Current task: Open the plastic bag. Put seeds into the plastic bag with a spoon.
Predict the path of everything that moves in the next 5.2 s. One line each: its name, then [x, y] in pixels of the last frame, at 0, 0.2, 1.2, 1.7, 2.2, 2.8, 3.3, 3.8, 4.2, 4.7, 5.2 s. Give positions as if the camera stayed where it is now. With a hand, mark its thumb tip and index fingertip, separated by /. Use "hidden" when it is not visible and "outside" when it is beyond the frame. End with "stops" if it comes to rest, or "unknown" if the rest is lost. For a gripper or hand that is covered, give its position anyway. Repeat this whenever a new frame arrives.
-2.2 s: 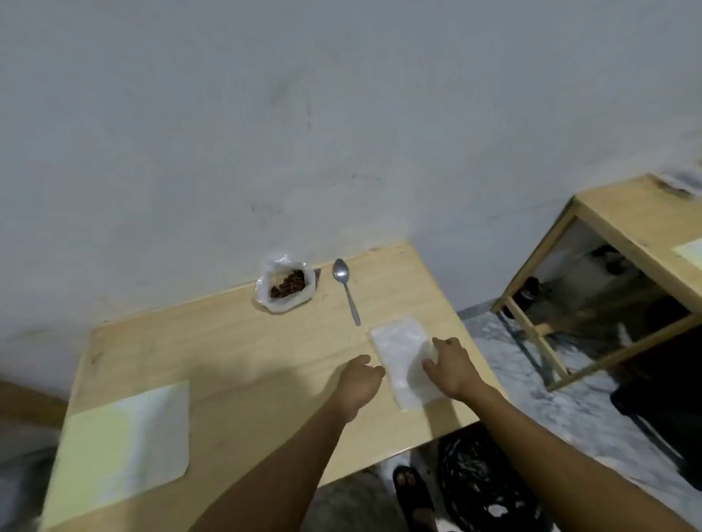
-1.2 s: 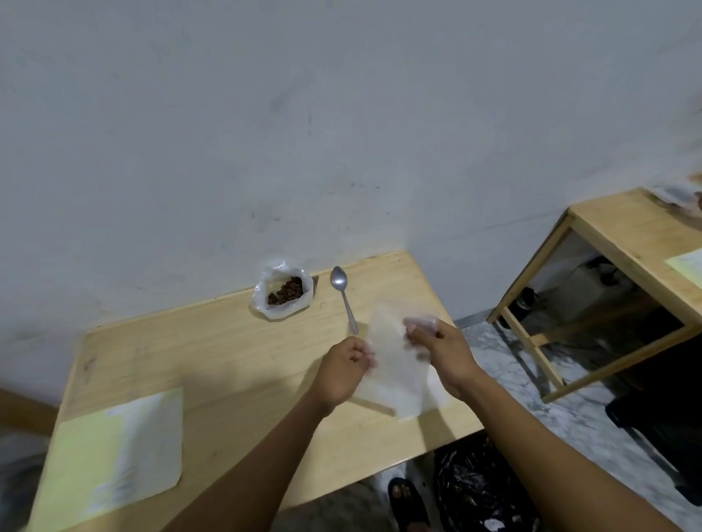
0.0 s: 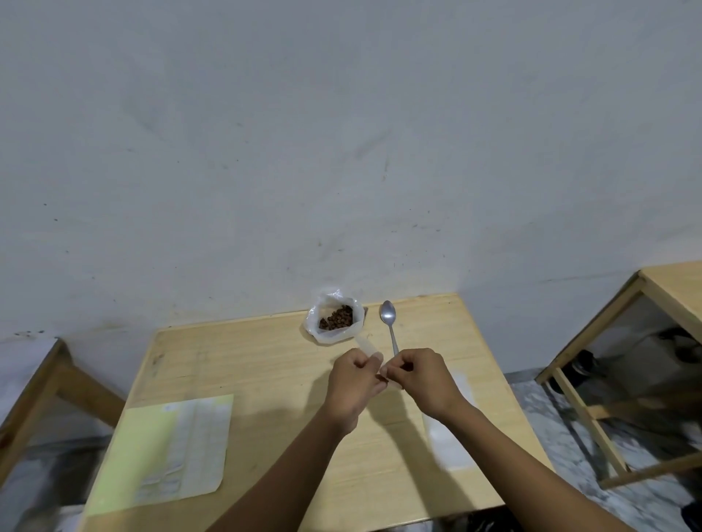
metal spoon: [391, 326] [391, 326] [391, 326] [391, 326] [391, 326] [391, 326] [387, 322] [392, 300] [358, 302] [354, 293] [360, 322]
clear zip plastic bag: [376, 362] [378, 372] [355, 368] [330, 371] [244, 423] [208, 404] [268, 350] [282, 345] [299, 347] [322, 340] [333, 336]
left hand: [379, 354]/[373, 366] [373, 373]/[366, 382] [347, 367]/[334, 329] [346, 405]/[315, 349] [249, 448]/[230, 414] [214, 421]/[198, 386] [271, 362]/[255, 340] [287, 354]/[272, 333] [301, 358]/[292, 334] [325, 350]/[322, 326] [329, 351]/[327, 328]
right hand: [386, 371]/[387, 382] [396, 366]/[402, 375] [368, 350]/[360, 352] [346, 348]/[344, 354] [264, 396]/[261, 403] [292, 353]/[291, 360] [392, 331]/[396, 339] [400, 311]/[398, 312] [370, 299]/[368, 294] [368, 291]/[364, 292] [375, 321]/[365, 323]

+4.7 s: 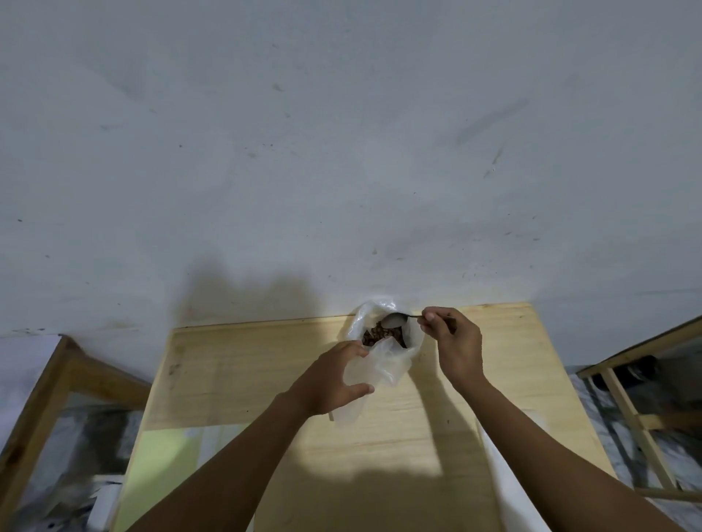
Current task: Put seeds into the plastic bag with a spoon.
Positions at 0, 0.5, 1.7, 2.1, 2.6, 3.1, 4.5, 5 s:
metal spoon: [414, 317] [415, 345] [419, 350] [432, 344] [410, 331] [417, 352] [426, 398] [421, 401]
clear zip plastic bag: [371, 374] [385, 372] [357, 365] [344, 370] [366, 369] [366, 372] [345, 370] [362, 363]
left hand: [374, 388]/[368, 351] [380, 392]/[376, 356] [356, 388]/[343, 348] [339, 391]/[329, 353] [361, 390]/[350, 351] [362, 394]/[352, 357] [343, 392]/[327, 358] [362, 389]/[342, 354]
right hand: [432, 314]/[426, 315] [432, 344]/[420, 344] [453, 337]/[438, 343] [469, 332]/[454, 334] [432, 332]/[422, 328] [441, 356]/[430, 352] [462, 384]/[448, 388] [448, 367]/[470, 364]

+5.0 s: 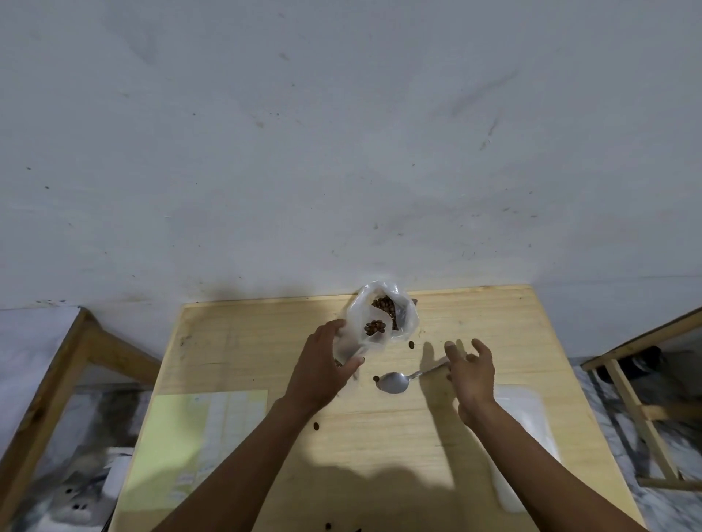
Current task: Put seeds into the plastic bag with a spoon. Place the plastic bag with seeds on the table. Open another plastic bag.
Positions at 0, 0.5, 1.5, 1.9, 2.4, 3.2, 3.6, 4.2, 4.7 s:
clear zip plastic bag: [363, 332] [376, 336] [383, 335] [381, 327] [360, 340] [293, 462] [292, 464] [322, 459] [322, 459]
left hand: [363, 357]/[344, 324] [361, 334]/[363, 309] [373, 301]/[373, 306] [363, 294]/[362, 301] [323, 289]/[328, 299] [286, 472]/[274, 438] [283, 449]/[276, 419] [476, 428]/[461, 409] [498, 430]/[482, 400]
right hand: [445, 339]/[468, 339] [409, 315]/[406, 307] [391, 311]/[397, 315] [384, 304]/[398, 309] [377, 315]/[384, 316] [333, 461]/[335, 415] [328, 448]/[350, 406] [536, 441]/[554, 419] [546, 437]/[558, 417]

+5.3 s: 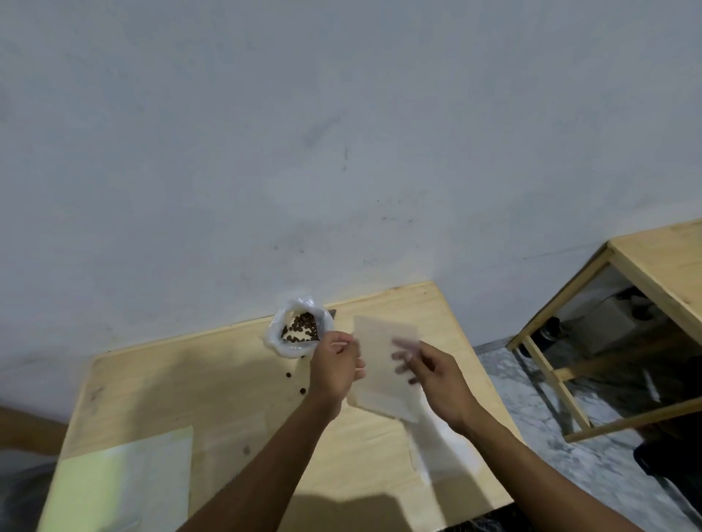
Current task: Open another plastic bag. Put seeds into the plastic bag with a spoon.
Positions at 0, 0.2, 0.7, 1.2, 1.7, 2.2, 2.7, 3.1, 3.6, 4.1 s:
metal spoon: [335, 375] [335, 375] [335, 375] [335, 375] [335, 375] [335, 375] [335, 375] [335, 375] [336, 374] [349, 332]
clear zip plastic bag: [386, 367] [341, 338] [281, 338] [289, 336] [297, 331] [296, 320] [290, 330] [285, 329] [234, 377] [248, 374]
left hand: [357, 341]/[355, 342] [328, 309]/[333, 318] [281, 316]/[285, 322] [288, 322]/[286, 333] [290, 339]/[283, 302] [314, 351]/[258, 296] [310, 344]/[272, 298] [300, 349]/[263, 312] [246, 385]/[216, 361] [260, 387]/[239, 364]
right hand: [408, 355]/[393, 344] [362, 362]/[341, 332] [284, 330]/[284, 334] [305, 323]/[307, 334] [321, 309]/[325, 316] [324, 296]/[329, 305] [312, 315]/[316, 320] [316, 318]/[317, 321] [340, 368]/[331, 364] [356, 334]/[349, 335]

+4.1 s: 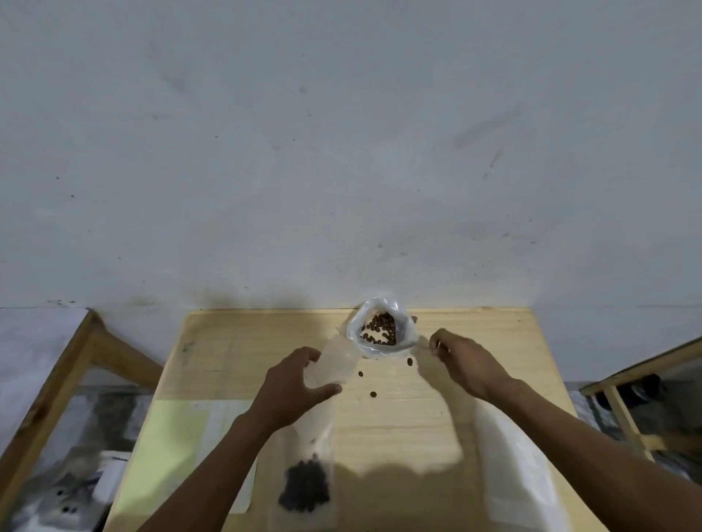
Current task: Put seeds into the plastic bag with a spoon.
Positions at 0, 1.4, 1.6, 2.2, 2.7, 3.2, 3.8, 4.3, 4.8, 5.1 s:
metal spoon: [435, 348] [414, 336] [417, 331] [428, 336] [434, 335] [433, 387] [425, 321] [407, 349] [423, 329] [401, 334]
clear zip plastic bag: [331, 370] [380, 364] [377, 363] [365, 345] [358, 348] [341, 350] [341, 350] [352, 355] [350, 352] [361, 350]
left hand: [342, 385]/[321, 356] [380, 381]/[372, 344] [377, 382]/[369, 342] [370, 372]/[352, 333] [363, 369]/[342, 335] [350, 368]/[328, 336] [348, 370]/[327, 338] [357, 374]/[338, 342] [356, 371]/[338, 340] [367, 370]/[345, 335]
right hand: [444, 352]/[436, 352] [429, 336]/[418, 335] [445, 333]/[433, 329] [458, 330]/[444, 328] [472, 333]/[457, 328] [463, 380]/[451, 381] [453, 325]/[445, 317] [422, 346]/[411, 346] [454, 332]/[441, 327] [426, 327]/[413, 325]

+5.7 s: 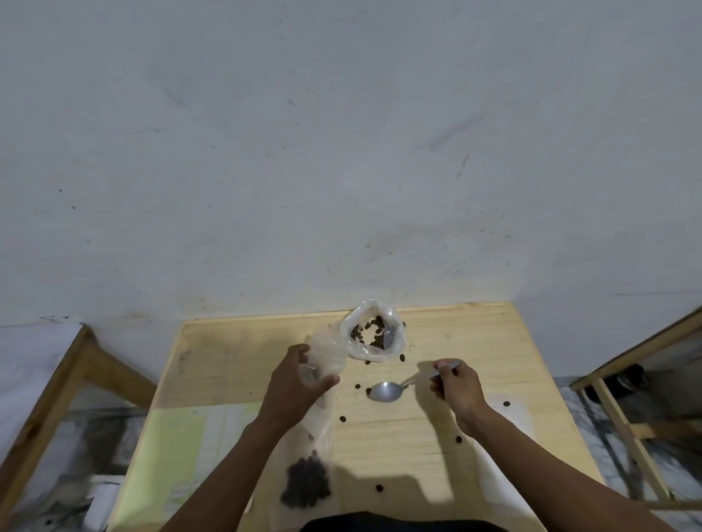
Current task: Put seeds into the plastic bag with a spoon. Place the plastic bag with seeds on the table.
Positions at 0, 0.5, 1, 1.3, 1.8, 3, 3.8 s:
metal spoon: [411, 381] [412, 391] [407, 394] stops
clear zip plastic bag: [325, 361] [338, 336] [370, 339] [368, 340] [364, 337] [353, 322] [305, 458]
left hand: [339, 377]/[310, 349] [356, 354]/[323, 321] [357, 317]/[349, 306] [357, 309]/[350, 317] [360, 306]/[358, 314] [337, 332]/[337, 326] [293, 473]/[273, 442]
right hand: [443, 363]/[433, 369] [431, 357]/[448, 358] [397, 306]/[394, 322] [382, 314]/[385, 312] [372, 307]/[375, 311] [381, 299]/[385, 287] [322, 475]/[324, 439]

